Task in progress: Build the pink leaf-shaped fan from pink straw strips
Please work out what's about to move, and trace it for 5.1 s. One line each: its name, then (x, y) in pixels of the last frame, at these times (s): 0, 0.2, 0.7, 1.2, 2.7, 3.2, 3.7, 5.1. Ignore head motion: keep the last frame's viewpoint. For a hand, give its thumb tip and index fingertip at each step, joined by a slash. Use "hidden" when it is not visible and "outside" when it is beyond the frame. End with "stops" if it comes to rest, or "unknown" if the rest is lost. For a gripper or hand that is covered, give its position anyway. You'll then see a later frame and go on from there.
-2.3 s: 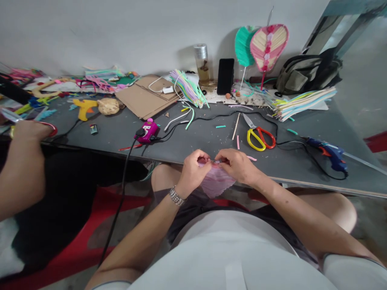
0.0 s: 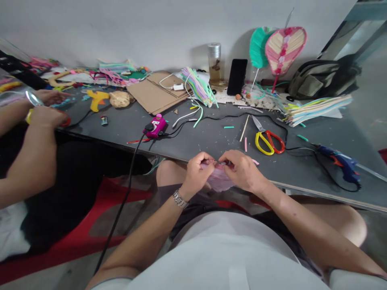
pink leaf-shaped fan: (220, 178) (221, 177) (221, 176) (221, 173) hidden (195, 100) (218, 145) (217, 145)
blue hot glue gun: (341, 161) (341, 161) (341, 161) (341, 161) (341, 161) (341, 161) (369, 152) (242, 165)
right hand: (229, 166)/(221, 166) (230, 166)/(223, 165) (231, 165)/(227, 166) (231, 166)/(227, 168) (290, 121)/(288, 124) (364, 161)/(361, 169) (359, 156)/(354, 162) (236, 175)/(249, 192)

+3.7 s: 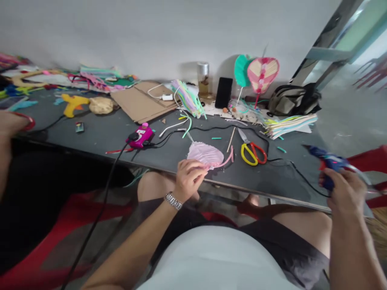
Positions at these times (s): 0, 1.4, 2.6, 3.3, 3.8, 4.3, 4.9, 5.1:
blue hot glue gun: (331, 163) (228, 176) (226, 176) (227, 177) (226, 177) (239, 164) (241, 162) (242, 161)
left hand: (205, 170)/(206, 173) (201, 178)/(203, 178) stops
right hand: (325, 166)/(322, 171) (223, 187)/(235, 204) (220, 188)/(235, 204) (221, 189)/(235, 204) (221, 189)/(233, 202) (230, 173)/(230, 180) (232, 170)/(231, 177) (232, 170)/(231, 176)

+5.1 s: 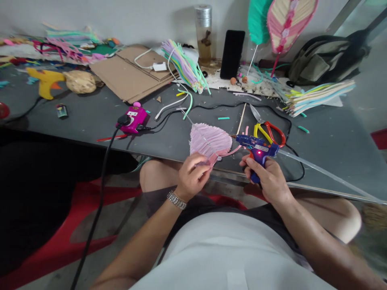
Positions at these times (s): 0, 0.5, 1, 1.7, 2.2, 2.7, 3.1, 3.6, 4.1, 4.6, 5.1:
blue hot glue gun: (259, 147) (261, 147) (263, 147) (265, 146) (266, 147) (329, 134) (346, 143) (337, 146) stops
wooden stick: (241, 119) (241, 119) (241, 119) (241, 119) (241, 119) (241, 119) (241, 119) (238, 124) (241, 79) (256, 144) (208, 131)
right hand: (246, 157)/(243, 164) (249, 156)/(244, 161) (250, 156)/(246, 161) (254, 156)/(250, 159) (253, 156)/(248, 159) (313, 138)/(313, 143) (340, 145)/(345, 160) (239, 116)/(237, 119) (248, 105)/(243, 89) (244, 157)/(245, 163) (206, 147)/(211, 155)

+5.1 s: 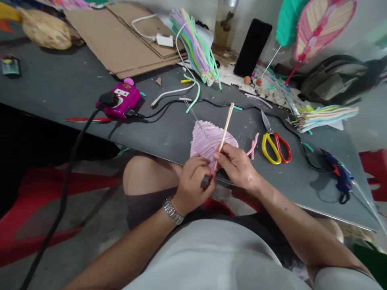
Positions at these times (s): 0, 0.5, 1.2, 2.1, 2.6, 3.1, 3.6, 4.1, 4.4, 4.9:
wooden stick: (224, 137) (211, 139) (208, 138) (276, 151) (276, 151) (262, 162) (256, 164) (265, 170) (258, 168) (253, 167)
right hand: (215, 153)/(218, 163) (209, 157)/(216, 165) (207, 156)/(217, 164) (249, 153)/(241, 155) (249, 150)/(240, 153) (234, 164)/(226, 162) (230, 167)/(226, 167) (245, 167)/(241, 168) (244, 162)/(242, 166) (241, 162)/(237, 167)

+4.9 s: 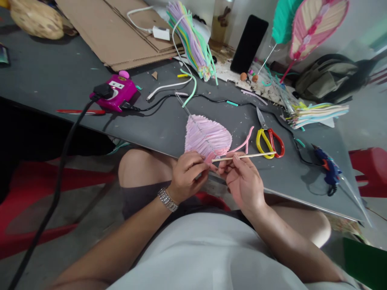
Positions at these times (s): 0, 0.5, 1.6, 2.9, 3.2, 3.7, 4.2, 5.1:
pink leaf-shaped fan: (207, 137) (208, 138) (207, 138) (207, 138) (207, 137) (208, 138) (208, 138) (228, 137)
wooden stick: (244, 156) (244, 155) (242, 154) (232, 184) (232, 186) (232, 186) (232, 187) (290, 159)
left hand: (207, 169)/(211, 169) (206, 170)/(210, 171) (207, 168)/(212, 168) (206, 168)/(210, 168) (206, 168)/(210, 168) (206, 168)/(210, 169) (206, 167)/(210, 167) (195, 159)/(190, 160)
right hand: (234, 155)/(231, 160) (232, 154)/(228, 158) (230, 154)/(226, 159) (239, 190)/(234, 197) (239, 192)/(232, 198) (239, 191)/(236, 199) (240, 191)/(237, 198) (273, 176)/(270, 176)

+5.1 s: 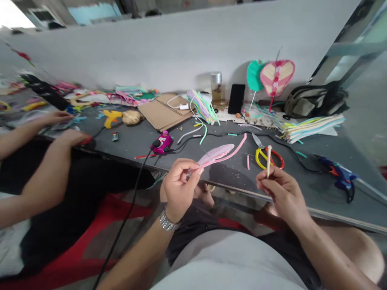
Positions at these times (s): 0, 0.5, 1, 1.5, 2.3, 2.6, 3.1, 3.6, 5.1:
pink leaf-shaped fan: (216, 155) (222, 164) (229, 183) (243, 199) (256, 217) (258, 216) (258, 218) (258, 217) (247, 217)
wooden stick: (268, 164) (268, 137) (264, 144) (280, 165) (291, 188) (304, 189) (304, 193) (306, 194) (280, 172)
left hand: (201, 168)/(198, 169) (202, 164)/(197, 165) (203, 170)/(196, 168) (220, 181)/(216, 184) (233, 199)/(228, 206) (228, 191)/(232, 194) (238, 199)/(233, 204) (243, 205)/(236, 196) (238, 197)/(231, 185)
right hand: (259, 178)/(258, 179) (251, 153)/(253, 144) (241, 157)/(242, 158) (254, 172)/(256, 178) (264, 191)/(266, 194) (274, 192)/(274, 195) (273, 196)/(273, 197) (274, 196)/(274, 196) (255, 183)/(258, 186)

